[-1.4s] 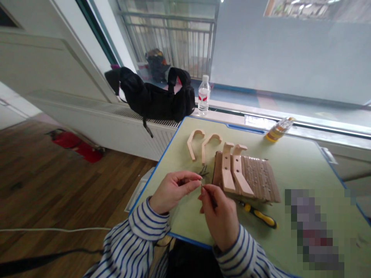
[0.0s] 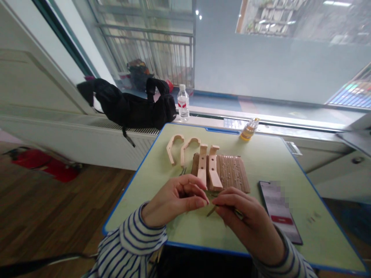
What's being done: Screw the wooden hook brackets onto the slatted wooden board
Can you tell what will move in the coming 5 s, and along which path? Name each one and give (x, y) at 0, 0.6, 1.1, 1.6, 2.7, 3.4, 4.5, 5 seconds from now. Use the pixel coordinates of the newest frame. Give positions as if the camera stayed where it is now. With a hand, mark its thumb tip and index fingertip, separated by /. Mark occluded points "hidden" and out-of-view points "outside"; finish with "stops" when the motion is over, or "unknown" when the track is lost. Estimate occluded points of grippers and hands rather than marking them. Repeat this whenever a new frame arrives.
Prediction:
small metal screw: (212, 211) (231, 164) (219, 162) (211, 164) (211, 166) hidden (211, 166) hidden
left hand: (207, 204)/(205, 191) (203, 159)/(206, 158) (205, 160)/(210, 157) stops
right hand: (218, 212)/(211, 207) (236, 166)/(232, 165) (223, 160)/(219, 162) (215, 161)/(214, 166) (213, 165)/(213, 168) (211, 168)/(212, 169) (214, 167)/(213, 168) (214, 169)/(216, 171)

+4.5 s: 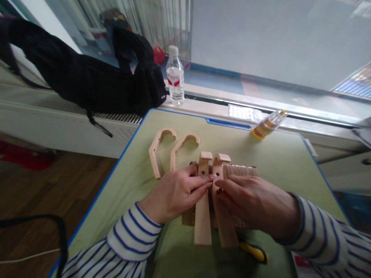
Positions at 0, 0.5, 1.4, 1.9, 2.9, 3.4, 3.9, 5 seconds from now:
left hand: (210, 187)/(217, 176) (209, 187)/(217, 176) (210, 187)/(218, 178) (210, 187)/(218, 177) (206, 180)/(214, 166) (206, 181)/(215, 167) (207, 182)/(214, 167) (225, 214)/(223, 193)
right hand: (225, 199)/(223, 199) (226, 202)/(228, 205) (227, 203)/(225, 204) (226, 204)/(225, 202) (224, 235)/(214, 222) unknown

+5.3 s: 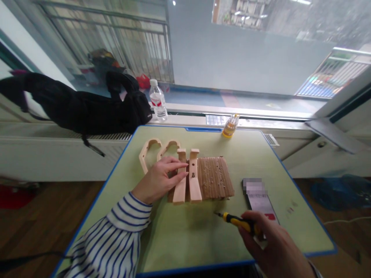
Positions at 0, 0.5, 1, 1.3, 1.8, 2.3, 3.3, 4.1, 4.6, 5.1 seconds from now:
yellow and black screwdriver: (238, 222) (251, 192) (213, 163) (201, 157) (198, 158) (196, 158) stops
right hand: (244, 230)/(243, 221) (253, 196)/(252, 186) (212, 165)/(214, 160) (199, 160)/(201, 155) (196, 161)/(197, 156) (195, 162)/(195, 157) (189, 159)/(190, 158) (190, 160)/(189, 160) (187, 162)/(188, 161) (188, 161)/(190, 159)

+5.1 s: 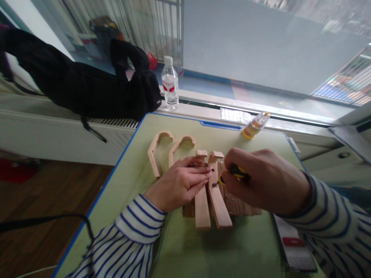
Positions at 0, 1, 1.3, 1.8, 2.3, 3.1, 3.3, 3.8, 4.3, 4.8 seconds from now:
right hand: (227, 177)/(229, 173) (228, 180)/(225, 171) (225, 176)/(227, 169) (229, 177)/(228, 169) (227, 173)/(230, 168) (227, 182)/(224, 180) (227, 179)/(229, 179) (230, 182)/(230, 175) (233, 183)/(228, 179) (232, 180)/(234, 177)

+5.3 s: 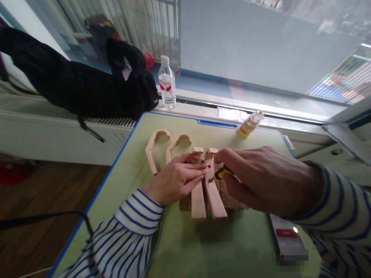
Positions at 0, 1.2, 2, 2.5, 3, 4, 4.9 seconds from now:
small metal screw: (210, 181) (210, 181) (209, 172) (209, 173) (209, 173) (212, 177) (212, 177)
left hand: (204, 177)/(212, 173) (204, 178)/(213, 173) (219, 213)/(222, 208) (217, 210)/(222, 205) (219, 209)/(223, 204) (215, 216)/(225, 203) (224, 228)/(223, 207)
right hand: (228, 179)/(224, 175) (224, 175)/(226, 171) (223, 174)/(224, 168) (223, 174)/(228, 169) (223, 174)/(228, 170) (223, 170)/(227, 167) (227, 176)/(228, 173)

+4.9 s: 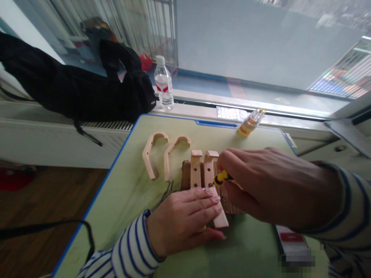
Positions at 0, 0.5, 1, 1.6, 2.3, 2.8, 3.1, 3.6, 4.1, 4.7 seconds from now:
small metal screw: (210, 185) (208, 183) (208, 185) (207, 184) (210, 189) (215, 191) (215, 191) (213, 191) (211, 193) (210, 192)
yellow and black screwdriver: (223, 176) (217, 178) (218, 178) (220, 177) (224, 178) (225, 182) stops
right hand: (227, 184)/(228, 180) (223, 186)/(221, 183) (218, 185)/(219, 183) (227, 187)/(228, 184) (226, 185)/(220, 177) (233, 188)/(228, 183) (229, 191)/(227, 187) (225, 187)/(225, 181) (229, 191)/(225, 183) (231, 191)/(227, 186)

